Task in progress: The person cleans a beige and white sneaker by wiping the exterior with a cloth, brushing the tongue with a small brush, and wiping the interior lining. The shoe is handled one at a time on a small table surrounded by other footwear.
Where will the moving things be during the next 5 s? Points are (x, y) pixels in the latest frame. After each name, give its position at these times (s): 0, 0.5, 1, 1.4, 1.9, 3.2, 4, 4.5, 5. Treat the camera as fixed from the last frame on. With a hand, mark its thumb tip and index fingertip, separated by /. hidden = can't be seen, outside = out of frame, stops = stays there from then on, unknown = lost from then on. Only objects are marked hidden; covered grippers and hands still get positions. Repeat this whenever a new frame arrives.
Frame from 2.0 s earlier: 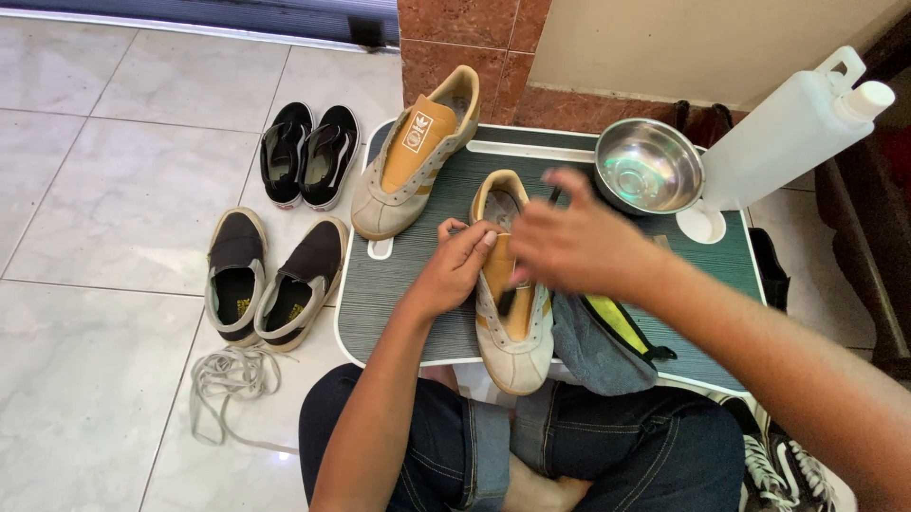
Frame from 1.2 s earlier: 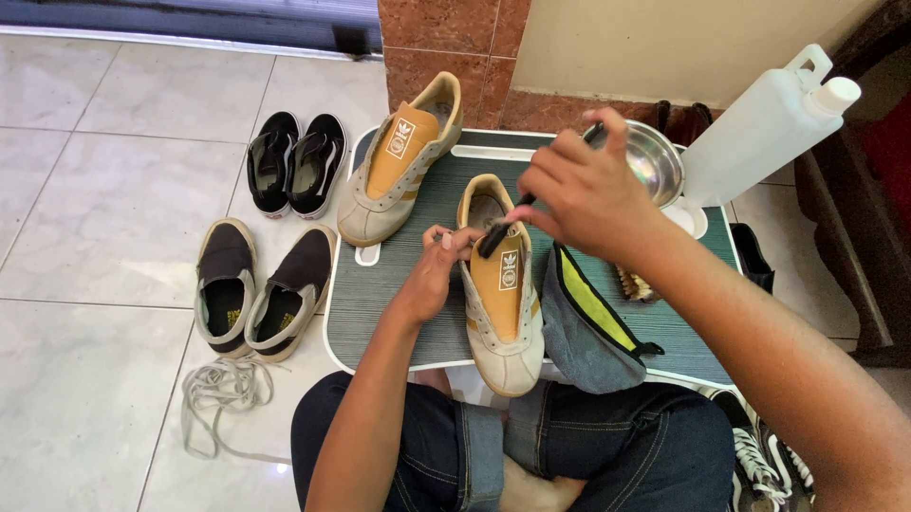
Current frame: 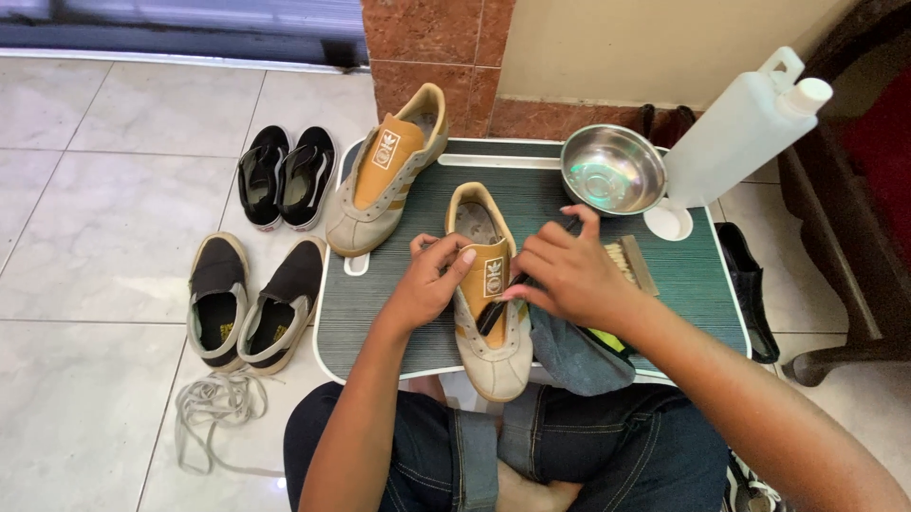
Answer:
small black long-handled brush: (522, 276) (532, 266) (538, 221) (516, 266) (547, 262) (540, 297) (526, 233) (516, 256) (545, 231)
left hand: (473, 253)/(479, 256) (507, 250)/(491, 253) (499, 239)/(497, 247) (503, 215)/(514, 228) (489, 246)/(489, 249) (483, 259)/(493, 261) (471, 246)/(466, 271) (474, 238)/(464, 275) (479, 249)/(487, 267)
right hand: (501, 291)/(523, 272) (512, 279)/(533, 258) (519, 228)/(542, 208) (489, 284)/(510, 260) (522, 271)/(548, 252) (517, 306)/(546, 288) (494, 247)/(529, 222) (490, 268)/(516, 246) (519, 244)/(549, 225)

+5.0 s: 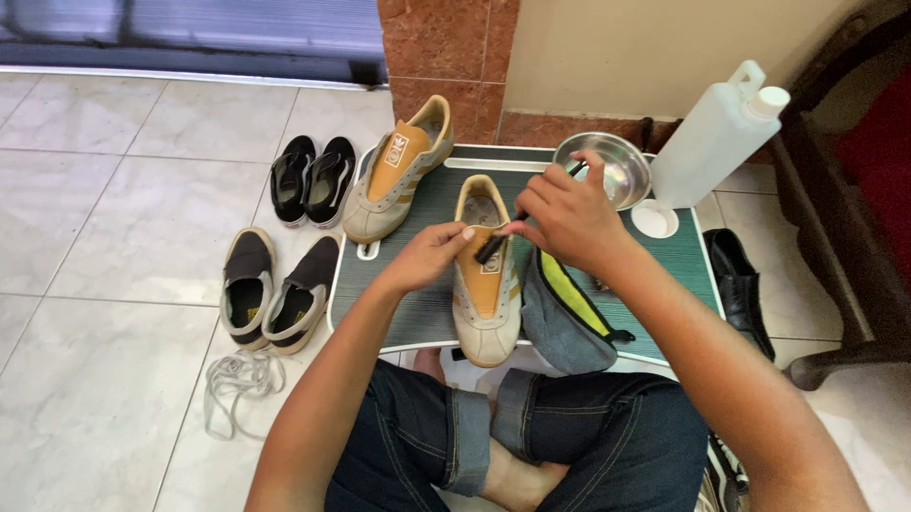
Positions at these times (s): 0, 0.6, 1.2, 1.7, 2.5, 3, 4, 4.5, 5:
beige and tan sneaker: (484, 276) (488, 272) (489, 270) (489, 271) (490, 271) (487, 271) (479, 286) (481, 253) (486, 271)
small black long-handled brush: (525, 213) (684, 231) (670, 263) (671, 268) (667, 279) stops
gray and yellow cloth: (565, 316) (565, 316) (565, 316) (565, 316) (565, 316) (555, 305) (496, 238) (505, 275) (575, 262)
left hand: (471, 232)/(478, 249) (470, 228)/(476, 249) (464, 228)/(470, 248) (470, 227)/(475, 248) (474, 227)/(481, 247) (476, 227)/(476, 251) (464, 225)/(471, 246) (469, 226)/(473, 249) (478, 226)/(490, 234)
right hand: (503, 224)/(529, 208) (675, 247)/(692, 237) (660, 275)/(671, 268) (664, 266)/(667, 259) (616, 261)/(630, 260) (551, 325)/(570, 317) (479, 285)/(481, 270) (488, 335)/(482, 307) (542, 270)/(547, 249)

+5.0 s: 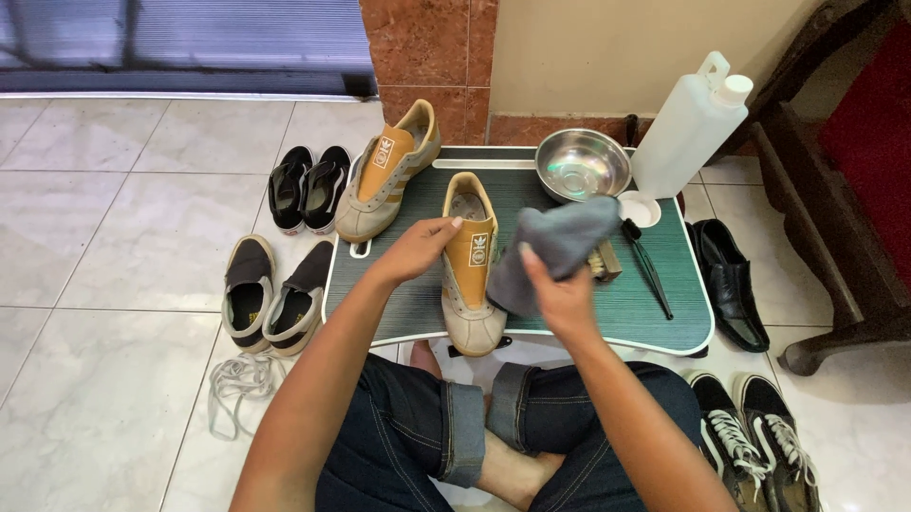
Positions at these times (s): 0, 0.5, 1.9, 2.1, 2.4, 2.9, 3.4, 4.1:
gray and yellow cloth: (552, 250) (492, 270) (506, 265) (544, 259) (509, 240) (546, 257) (502, 265) (513, 233)
left hand: (461, 221)/(475, 230) (457, 218)/(464, 237) (484, 221)/(491, 224) stops
right hand: (524, 261)/(529, 241) (491, 330)/(474, 313) (500, 320)/(494, 313) (535, 250)/(539, 248) (480, 264)/(495, 287) (547, 251)/(552, 236) (476, 315)/(493, 318) (487, 259)/(495, 263)

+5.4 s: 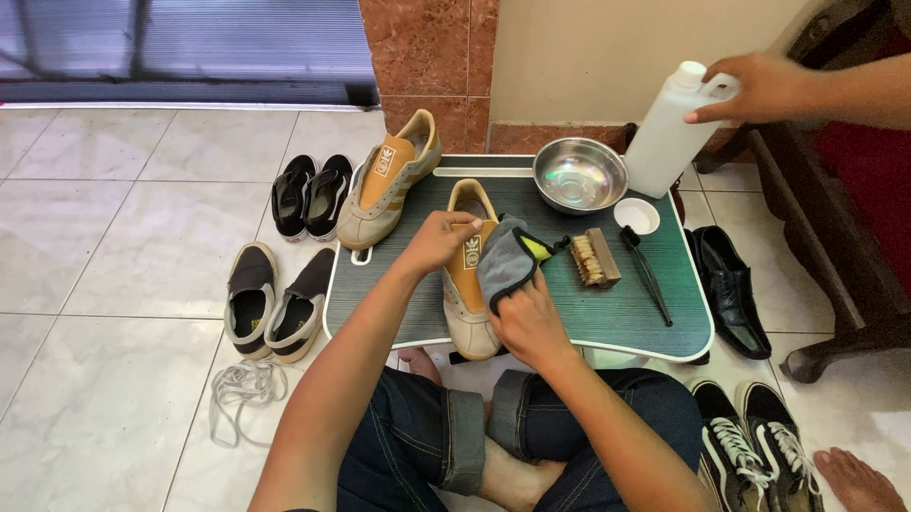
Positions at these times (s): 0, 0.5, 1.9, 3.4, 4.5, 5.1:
gray and yellow cloth: (510, 260) (528, 250) (488, 253) (520, 243) (575, 253) (515, 281)
left hand: (482, 224)/(489, 228) (464, 213)/(469, 223) (456, 224)/(461, 243) (482, 226)/(489, 221) stops
right hand: (490, 305)/(497, 295) (527, 266)/(514, 271) (485, 322)/(470, 296) (495, 259)/(495, 257) (592, 249)/(596, 263) (494, 331)/(506, 334)

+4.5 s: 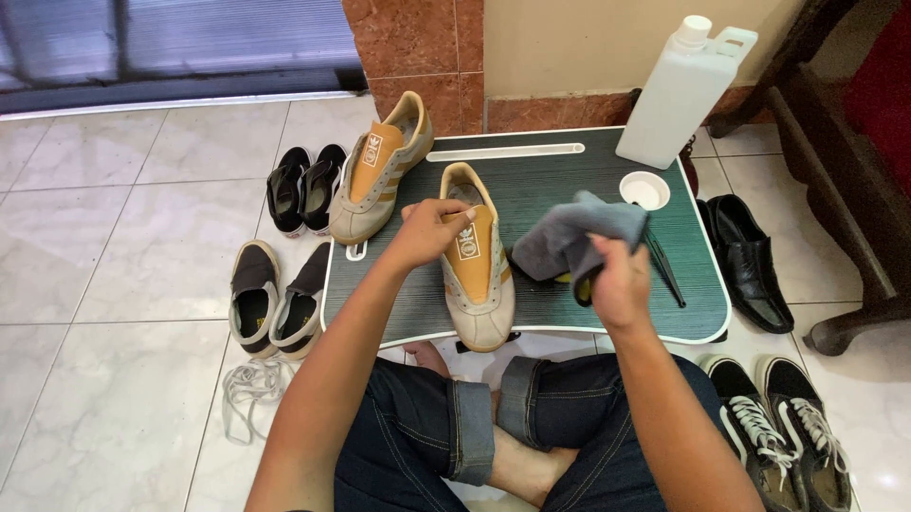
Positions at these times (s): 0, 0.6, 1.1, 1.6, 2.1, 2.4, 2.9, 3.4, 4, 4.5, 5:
beige and tan sneaker: (474, 257) (468, 259) (470, 257) (470, 257) (466, 261) (470, 271) (474, 277) (462, 277) (472, 278) (478, 257) (482, 252)
gray and yellow cloth: (575, 240) (514, 271) (551, 209) (519, 212) (519, 212) (519, 212) (519, 212) (501, 189) (443, 256) (428, 276) (422, 275)
left hand: (472, 216)/(482, 214) (474, 215)/(484, 214) (386, 225)/(407, 211) (439, 325)/(438, 306) (424, 207)/(402, 190) (410, 231)/(403, 208) (410, 269)/(404, 256) (441, 339)/(399, 277) (490, 330)/(437, 286) (485, 333)/(447, 296) (483, 331)/(444, 293)
right hand: (593, 235)/(598, 249) (495, 324)/(508, 327) (565, 188)/(570, 183) (472, 270)/(504, 231) (482, 347)/(506, 280) (546, 321)/(542, 278) (585, 232)/(605, 215) (498, 210)/(507, 193) (456, 301)/(445, 266) (452, 308)/(459, 319) (443, 309)/(434, 292)

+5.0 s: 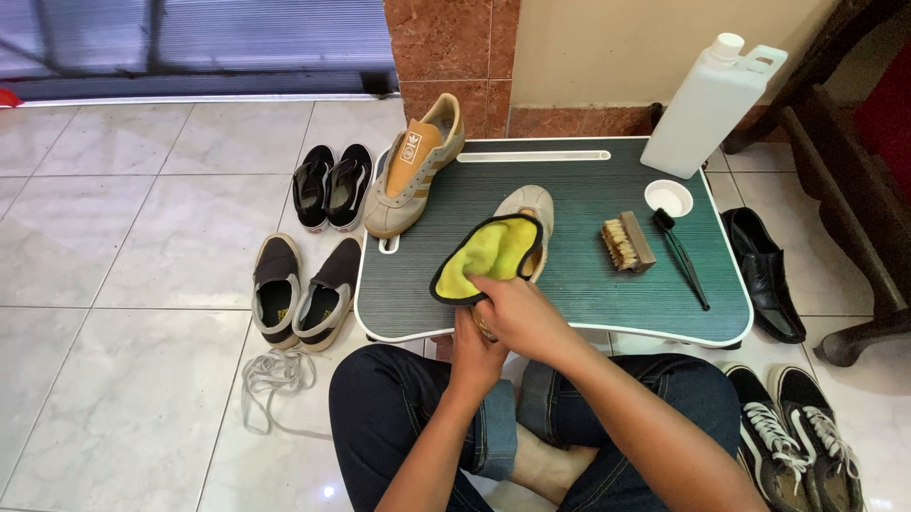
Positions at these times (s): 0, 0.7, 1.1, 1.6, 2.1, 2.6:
beige and tan sneaker: (515, 249) (505, 262) (504, 262) (503, 270) (521, 274) (521, 281)
gray and yellow cloth: (487, 257) (618, 191) (560, 196) (583, 153) stops
left hand: (514, 325)/(474, 288) (530, 321)/(469, 280) (529, 335)/(487, 287) (533, 341)/(518, 328) (537, 365)/(524, 350) (483, 212)/(497, 220)
right hand: (481, 300)/(470, 285) (652, 199)/(653, 172) (553, 215)/(549, 206) (513, 284)/(499, 256) (504, 180)/(526, 186) (520, 186)/(529, 192)

